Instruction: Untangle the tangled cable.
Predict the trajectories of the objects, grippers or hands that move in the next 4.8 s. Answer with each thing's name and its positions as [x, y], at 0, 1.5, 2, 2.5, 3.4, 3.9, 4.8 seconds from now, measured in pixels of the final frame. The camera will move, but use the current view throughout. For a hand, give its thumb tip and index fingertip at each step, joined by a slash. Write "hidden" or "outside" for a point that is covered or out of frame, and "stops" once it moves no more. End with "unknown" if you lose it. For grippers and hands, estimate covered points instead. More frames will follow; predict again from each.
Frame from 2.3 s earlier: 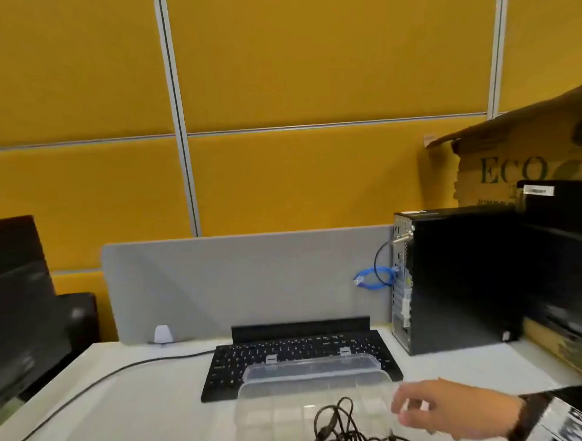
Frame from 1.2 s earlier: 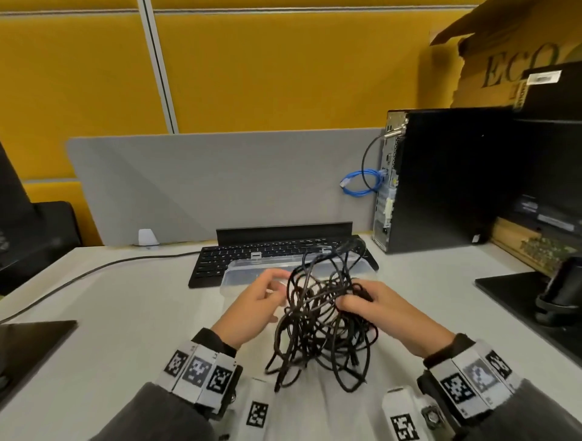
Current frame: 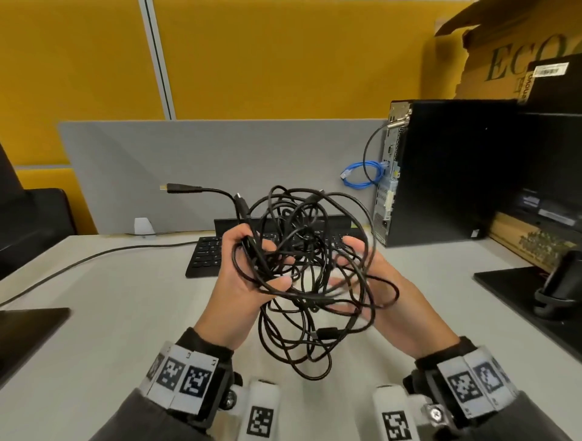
tangled black cable bundle: [307, 273] [339, 274] [330, 294] [325, 301] [322, 319] [320, 319] [303, 313]
left hand: [293, 288]/[263, 234] [292, 277]/[277, 221] [320, 305]/[312, 251] [312, 293]/[314, 265] [294, 266]/[314, 272] [287, 255]/[309, 273] [263, 251]/[279, 271]
right hand: [353, 258]/[340, 237] [350, 251]/[343, 250] [322, 282]/[320, 287] [371, 213]/[349, 214] [334, 173]/[316, 183] [307, 209]/[312, 213] [369, 166]/[341, 177]

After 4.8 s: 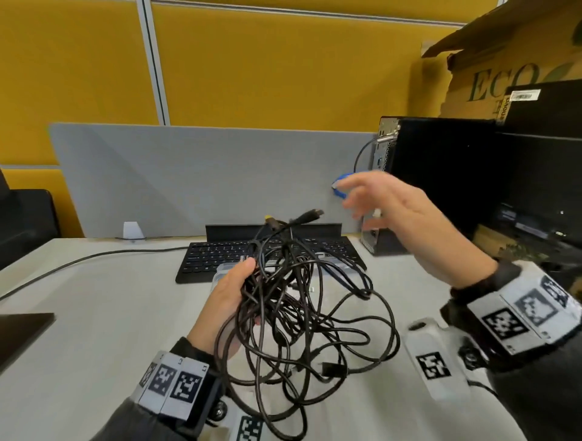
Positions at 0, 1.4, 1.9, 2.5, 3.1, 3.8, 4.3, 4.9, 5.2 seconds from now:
tangled black cable bundle: [296, 318] [283, 308] [272, 309] [264, 308] [254, 310] [250, 295] [249, 292] [256, 292] [259, 287]
left hand: [257, 258]/[272, 277] [238, 252]/[263, 278] [236, 250]/[256, 266] [231, 245]/[257, 258] [224, 243]/[235, 272] [201, 239]/[216, 264] [192, 245]/[209, 266] [210, 238]/[228, 245] [213, 239]/[229, 247]
right hand: [361, 179]/[334, 188] [331, 230]/[320, 236] [400, 200]/[398, 220] [360, 244]/[336, 246] [407, 201]/[403, 218] [341, 320]/[351, 354] [401, 229]/[387, 250] [350, 241]/[335, 243] [332, 240]/[319, 239]

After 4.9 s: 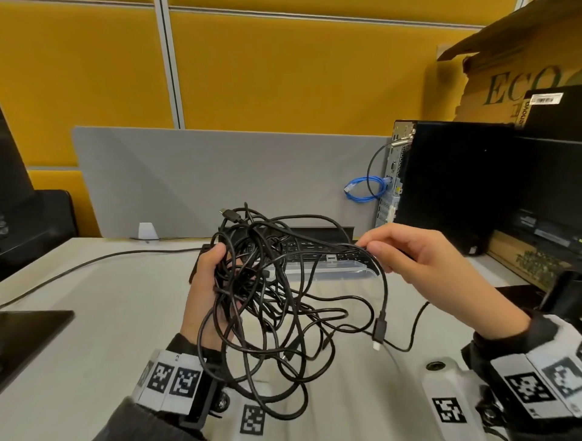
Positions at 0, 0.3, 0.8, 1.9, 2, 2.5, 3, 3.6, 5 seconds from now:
tangled black cable bundle: [273, 296] [275, 291] [276, 274] [264, 243] [253, 241] [233, 233] [207, 231] [214, 231] [215, 233]
left hand: [228, 240]/[244, 248] [229, 242]/[245, 250] [219, 238]/[240, 237] [246, 244]/[237, 246] [235, 238]/[222, 242] [211, 233]/[200, 244] [189, 229]/[182, 238] [186, 231]/[187, 233] [180, 232]/[185, 230]
right hand: [368, 246]/[353, 248] [349, 245]/[336, 244] [355, 343]/[352, 352] [408, 197]/[401, 226] [401, 196]/[400, 229] [324, 270]/[304, 293] [425, 199]/[426, 231] [306, 242]/[341, 169] [282, 231]/[298, 253]

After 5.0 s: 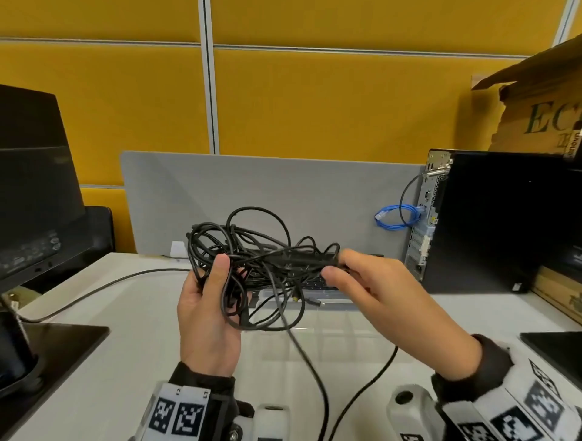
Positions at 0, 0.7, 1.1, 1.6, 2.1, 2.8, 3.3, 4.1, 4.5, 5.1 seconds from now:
tangled black cable bundle: [256, 266] [183, 257] [227, 262] [275, 275] [291, 282] [299, 285] [325, 274] [308, 286] [307, 295] [298, 290]
left hand: [222, 263]/[225, 259] [137, 253]/[147, 252] [194, 256]/[197, 255] [271, 291]/[261, 264] [285, 309]/[267, 281] [295, 303]/[287, 273] [298, 328]/[262, 242] [275, 285]/[277, 265] [276, 284]/[277, 266] [272, 283]/[270, 260]
right hand: [324, 267]/[341, 292] [478, 266]/[487, 298] [356, 271]/[340, 281] [387, 243]/[380, 273] [348, 260]/[343, 254] [330, 279]/[325, 269] [370, 244]/[355, 249] [372, 251]/[373, 242] [346, 258]/[356, 261] [348, 281]/[359, 277]

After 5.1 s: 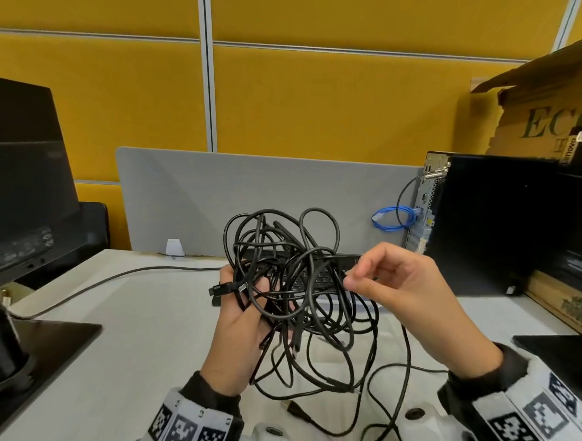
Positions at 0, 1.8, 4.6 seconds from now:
tangled black cable bundle: [293, 291] [305, 338] [279, 335]
left hand: [267, 283]/[265, 261] [295, 312]/[292, 294] [249, 289]/[258, 297]
right hand: [343, 283]/[354, 280] [349, 229]/[355, 249] [295, 323]/[286, 316]

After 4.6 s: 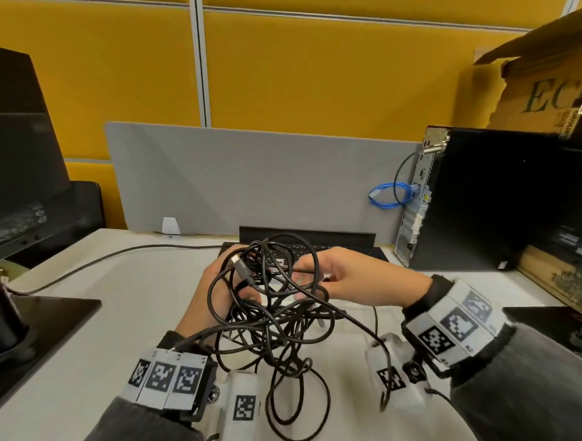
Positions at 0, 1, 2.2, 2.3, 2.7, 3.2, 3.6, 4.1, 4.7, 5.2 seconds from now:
tangled black cable bundle: [276, 305] [276, 304] [281, 301] [286, 301] [294, 293] [299, 299] [306, 313] [343, 324] [340, 323] [339, 320]
left hand: [246, 262]/[255, 268] [254, 258]/[265, 260] [259, 256]/[268, 256] [265, 263]/[274, 257] [281, 281]/[282, 246] [289, 297]/[289, 250] [290, 322]/[296, 252] [342, 358]/[338, 315] [337, 348]/[306, 325] [349, 340]/[322, 321]
right hand: [292, 292]/[283, 285] [424, 228]/[420, 233] [465, 234]/[465, 225] [424, 239]/[421, 228] [347, 248]/[330, 266] [322, 328]/[327, 345] [432, 210]/[427, 224] [558, 148]/[532, 156] [381, 272]/[370, 265] [371, 303]/[366, 304]

